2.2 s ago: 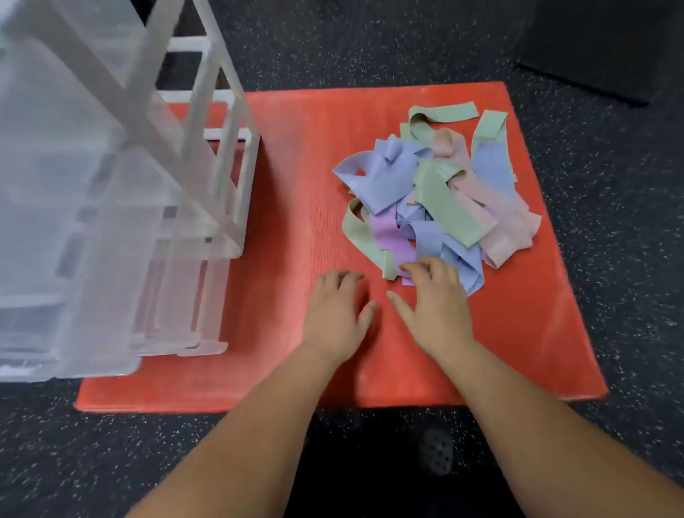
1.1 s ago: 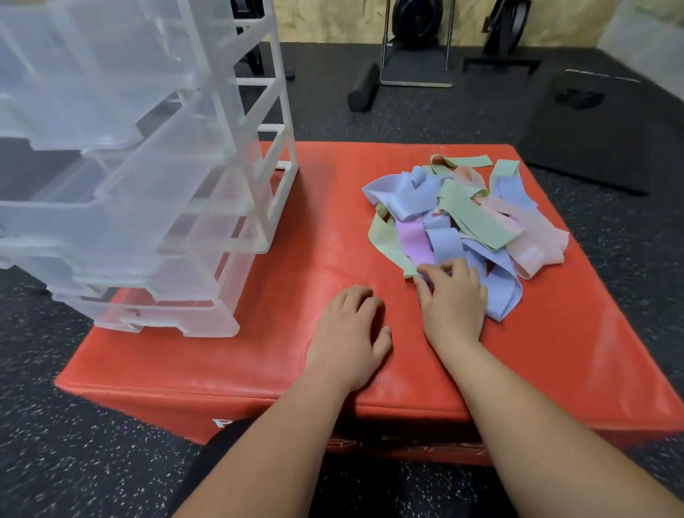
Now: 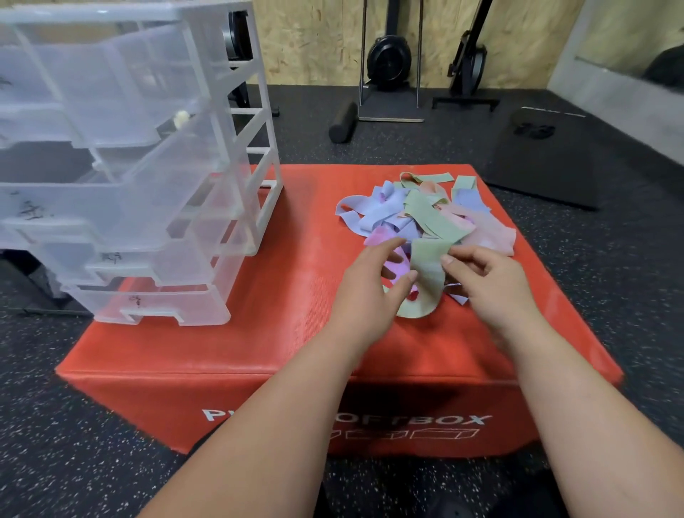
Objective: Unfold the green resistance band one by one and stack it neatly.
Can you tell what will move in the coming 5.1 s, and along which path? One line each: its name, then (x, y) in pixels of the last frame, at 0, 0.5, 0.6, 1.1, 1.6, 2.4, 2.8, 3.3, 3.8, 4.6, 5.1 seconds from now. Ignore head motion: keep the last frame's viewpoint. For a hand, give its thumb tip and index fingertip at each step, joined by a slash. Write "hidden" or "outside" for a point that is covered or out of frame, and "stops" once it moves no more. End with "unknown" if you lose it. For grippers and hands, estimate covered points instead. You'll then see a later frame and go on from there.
green resistance band: (427, 280) (422, 312) (423, 315) (442, 293) (423, 308) (410, 338) stops
green resistance band: (432, 217) (432, 217) (432, 217) (432, 217) (432, 217) (432, 217) (432, 217) (431, 214) (450, 222) (421, 271) (396, 261)
left hand: (413, 275)/(405, 243) (413, 289)/(408, 281) (421, 297)/(415, 294) (400, 335)/(387, 332) (342, 316)/(345, 309) (339, 318)/(340, 290) (365, 313)/(362, 287) (367, 283)/(364, 267) (402, 277)/(402, 251) (417, 259)/(414, 243) (375, 234)/(372, 238)
right hand: (444, 261)/(443, 254) (436, 289)/(437, 279) (434, 294)/(435, 283) (499, 258)/(499, 249) (508, 301)/(512, 298) (483, 322)/(494, 308) (444, 264)/(456, 246) (466, 242)/(452, 226) (452, 249)/(453, 241) (433, 265)/(431, 251) (410, 294)/(426, 292)

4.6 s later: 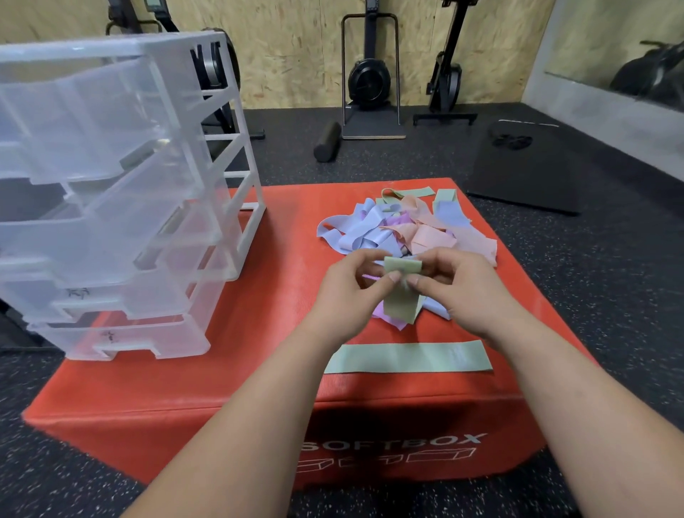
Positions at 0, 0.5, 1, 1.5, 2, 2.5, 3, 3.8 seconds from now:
green resistance band: (402, 288) (376, 279) (378, 288) (394, 329) (397, 356) stops
left hand: (395, 276)/(392, 260) (351, 253)/(348, 257) (297, 264)/(297, 264) (307, 314)/(299, 313) (314, 344)/(306, 342) (315, 345)/(307, 339) (324, 372)/(331, 335) (359, 315)/(353, 286)
right hand: (411, 282)/(408, 268) (392, 312)/(408, 309) (445, 310)/(442, 296) (480, 335)/(476, 318) (471, 346)/(470, 331) (470, 359)/(468, 337) (475, 377)/(458, 344) (420, 292)/(419, 272)

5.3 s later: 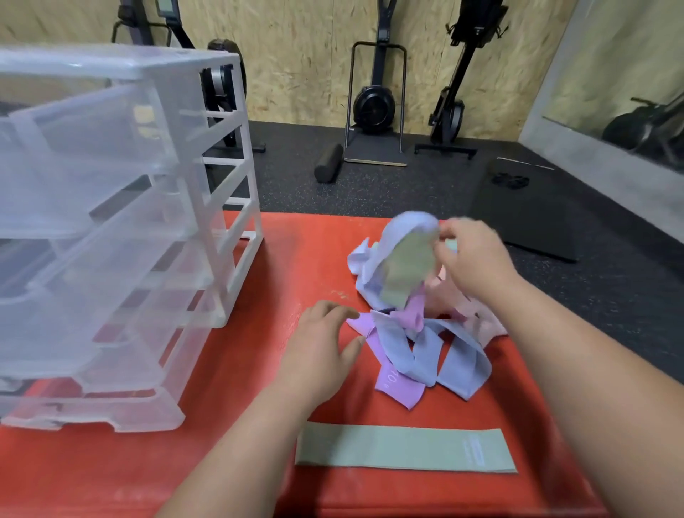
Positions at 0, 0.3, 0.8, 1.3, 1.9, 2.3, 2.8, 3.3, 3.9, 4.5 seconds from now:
green resistance band: (406, 267) (427, 344) (426, 335) (428, 335) (415, 354) (416, 376) (422, 355) (449, 368) (412, 433) (404, 452)
blue resistance band: (387, 244) (392, 313) stops
left hand: (358, 339)/(357, 315) (360, 346)/(357, 322) (364, 350)/(363, 325) (382, 349)/(381, 326) (372, 348)/(373, 345) (396, 350)/(387, 338) (413, 358)/(412, 353) (390, 388)/(380, 386) (315, 426)/(320, 413) (301, 424)/(312, 420)
right hand: (440, 242)/(434, 244) (447, 310)/(454, 295) (445, 339)/(440, 322) (449, 306)/(454, 312) (423, 342)/(423, 350) (400, 357)/(402, 336) (434, 313)/(435, 305) (514, 352)/(522, 335) (513, 435)/(516, 427) (484, 449)/(499, 432)

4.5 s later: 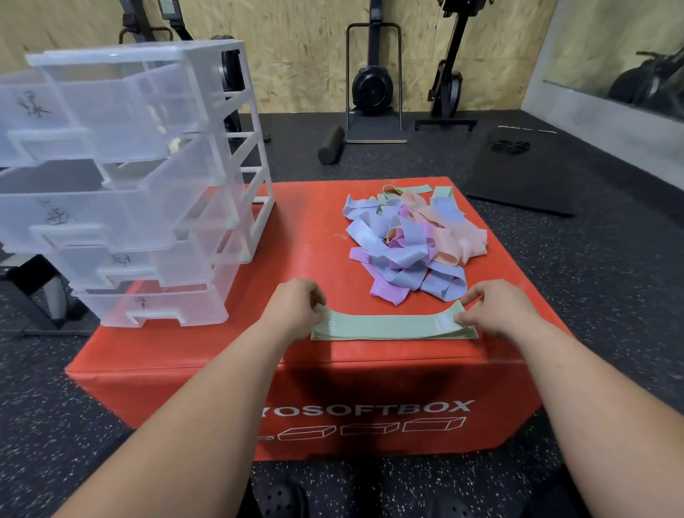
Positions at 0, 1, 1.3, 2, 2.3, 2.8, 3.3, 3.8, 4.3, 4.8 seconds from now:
green resistance band: (409, 190) (409, 190) (409, 190) (409, 190) (409, 190) (408, 185) (394, 188) (393, 203) (396, 246) (396, 246)
left hand: (313, 310)/(322, 308) (323, 343)/(331, 306) (328, 341)/(333, 305) (371, 267)/(360, 241) (368, 248)/(352, 220) (362, 242)/(340, 220) (360, 242)/(342, 225) (369, 245)/(358, 223) (368, 278)/(361, 255) (376, 268)/(369, 246)
right hand: (453, 322)/(463, 310) (468, 347)/(451, 316) (466, 347)/(450, 314) (417, 245)/(420, 227) (398, 210)/(404, 196) (372, 196)/(379, 186) (382, 196)/(390, 191) (399, 224)/(394, 219) (421, 250)/(420, 246) (411, 234)/(410, 217)

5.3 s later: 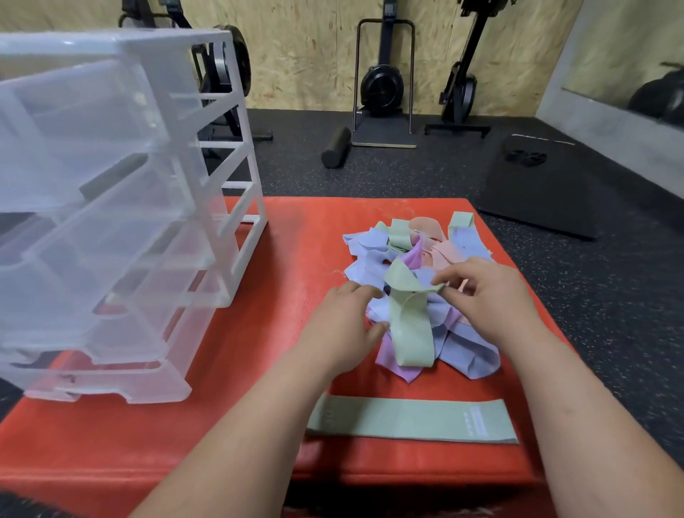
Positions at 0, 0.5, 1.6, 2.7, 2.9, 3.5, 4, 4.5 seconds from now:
green resistance band: (410, 313) (429, 338) (452, 319) (409, 399) (406, 406) (404, 412) (405, 414) (410, 418)
left hand: (384, 321)/(378, 291) (402, 332)/(394, 299) (434, 346)/(427, 342) (318, 393)/(317, 383) (313, 399)/(312, 387) (323, 414)/(326, 377) (314, 441)/(329, 381) (370, 385)/(372, 333)
right hand: (443, 294)/(434, 285) (490, 318)/(483, 306) (494, 303)/(492, 278) (515, 406)/(506, 385) (512, 415)/(500, 390) (498, 441)/(486, 389) (504, 454)/(483, 405) (473, 372)/(472, 340)

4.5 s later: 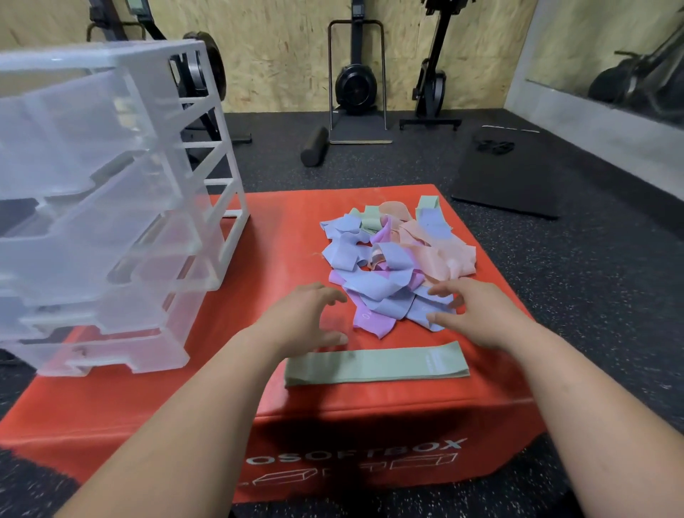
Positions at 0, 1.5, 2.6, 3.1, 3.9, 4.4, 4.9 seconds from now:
green resistance band: (429, 203) (405, 173) (403, 224) (409, 258) (425, 305) (415, 297) (409, 305)
blue resistance band: (434, 223) (422, 196) (407, 257) stops
left hand: (344, 337)/(345, 296) (370, 246)/(359, 230) (358, 265)/(353, 240) (356, 278)/(350, 253) (371, 306)/(370, 284) (379, 302)/(378, 279) (393, 286)/(390, 254)
right hand: (430, 320)/(429, 295) (434, 191)/(416, 184) (420, 237)/(411, 213) (423, 278)/(396, 240) (445, 311)/(453, 291) (457, 262)/(454, 243) (432, 261)/(434, 252)

